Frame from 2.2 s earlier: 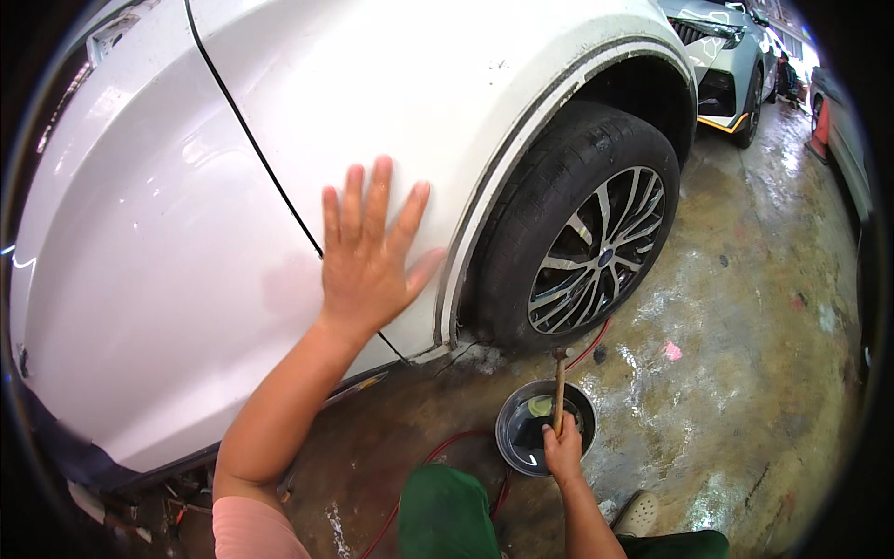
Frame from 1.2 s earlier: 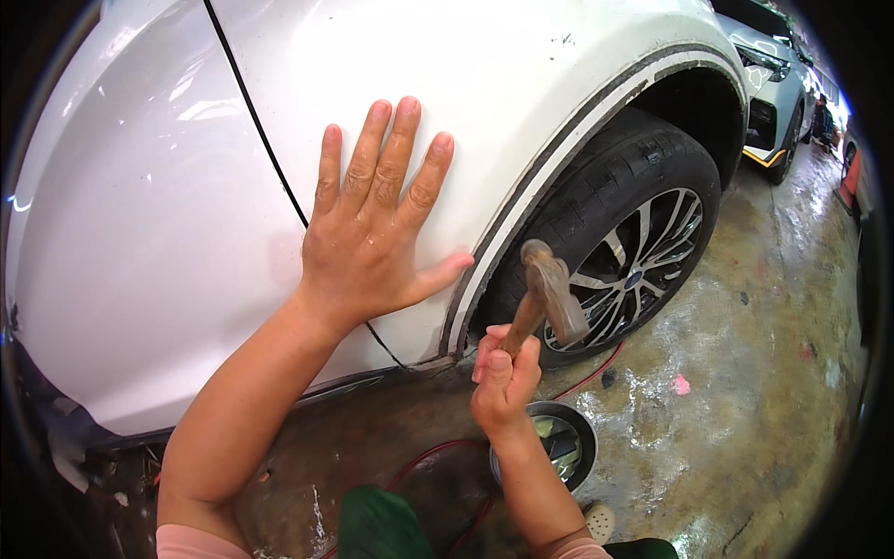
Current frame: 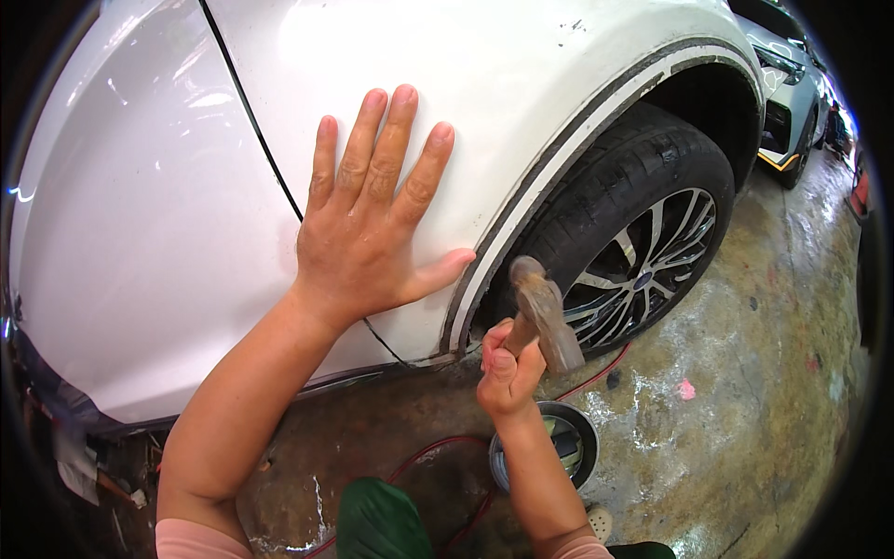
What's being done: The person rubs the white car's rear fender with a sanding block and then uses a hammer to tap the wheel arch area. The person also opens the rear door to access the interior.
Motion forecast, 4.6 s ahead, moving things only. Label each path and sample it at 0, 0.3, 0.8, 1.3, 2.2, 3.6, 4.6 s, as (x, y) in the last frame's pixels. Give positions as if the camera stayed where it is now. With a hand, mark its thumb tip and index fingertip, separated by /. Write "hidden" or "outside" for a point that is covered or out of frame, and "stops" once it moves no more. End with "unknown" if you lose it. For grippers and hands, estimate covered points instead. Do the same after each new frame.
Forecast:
wooden-handled ball-peen hammer: (531, 321) (507, 280) (501, 266) (664, 359) (668, 366) (624, 332) (611, 379)
right hand: (480, 330)/(483, 316) (485, 325)/(487, 316) (492, 310)/(493, 305) (627, 394)/(582, 369) (642, 396)/(601, 374) (592, 357)/(568, 353) (613, 368)/(606, 370)

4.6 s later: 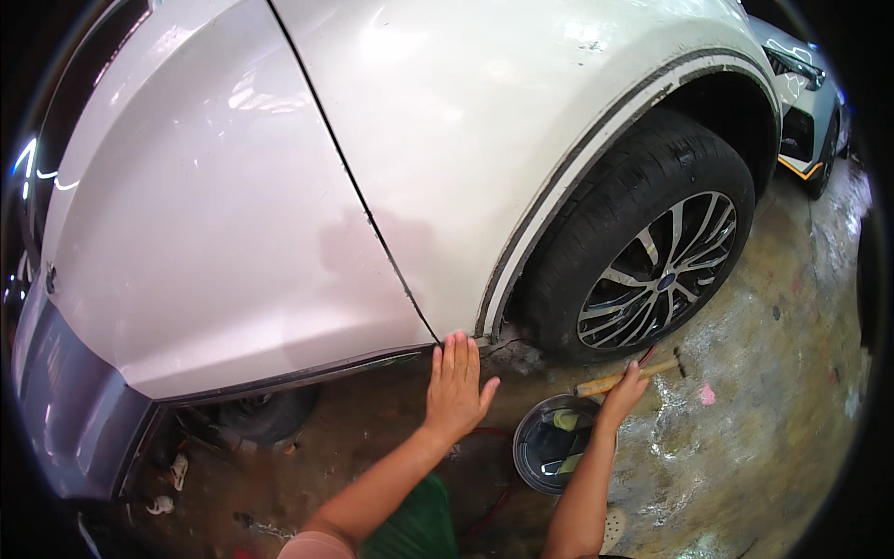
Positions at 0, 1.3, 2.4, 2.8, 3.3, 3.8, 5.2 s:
wooden-handled ball-peen hammer: (633, 376) (625, 393) (619, 397) stops
left hand: (498, 385)/(471, 342) (539, 458)/(521, 444) (538, 458)/(522, 443) (534, 458)/(518, 444) stops
right hand: (635, 364)/(629, 368) (626, 383)/(618, 390) stops

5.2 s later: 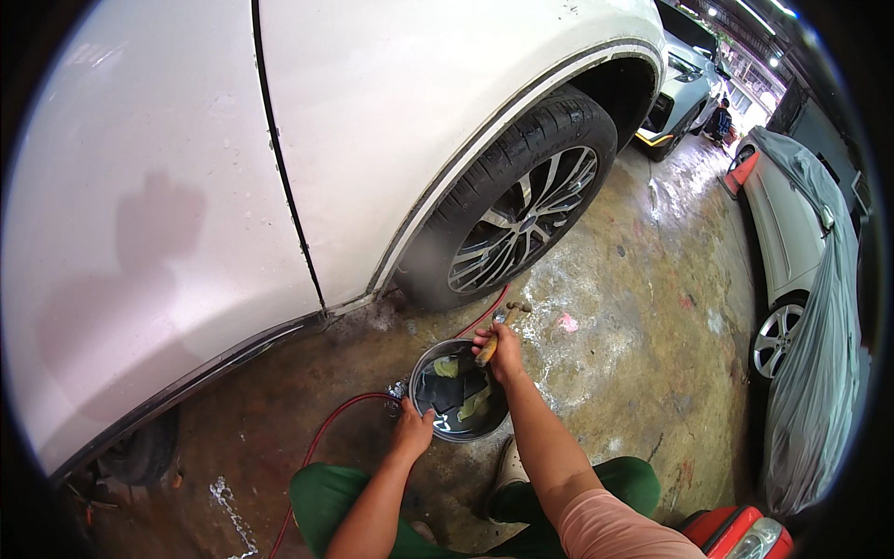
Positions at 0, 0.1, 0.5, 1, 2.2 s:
wooden-handled ball-peen hammer: (496, 335) (496, 335) (495, 336) (516, 338) hidden
left hand: (432, 411)/(404, 400) (432, 410)/(404, 400) (430, 410)/(405, 398) (427, 411)/(401, 398) (507, 460)/(480, 449)
right hand: (496, 321)/(489, 328) (496, 322)/(489, 328) (495, 322)/(489, 328) (505, 330)/(503, 335) (549, 449)/(546, 464)

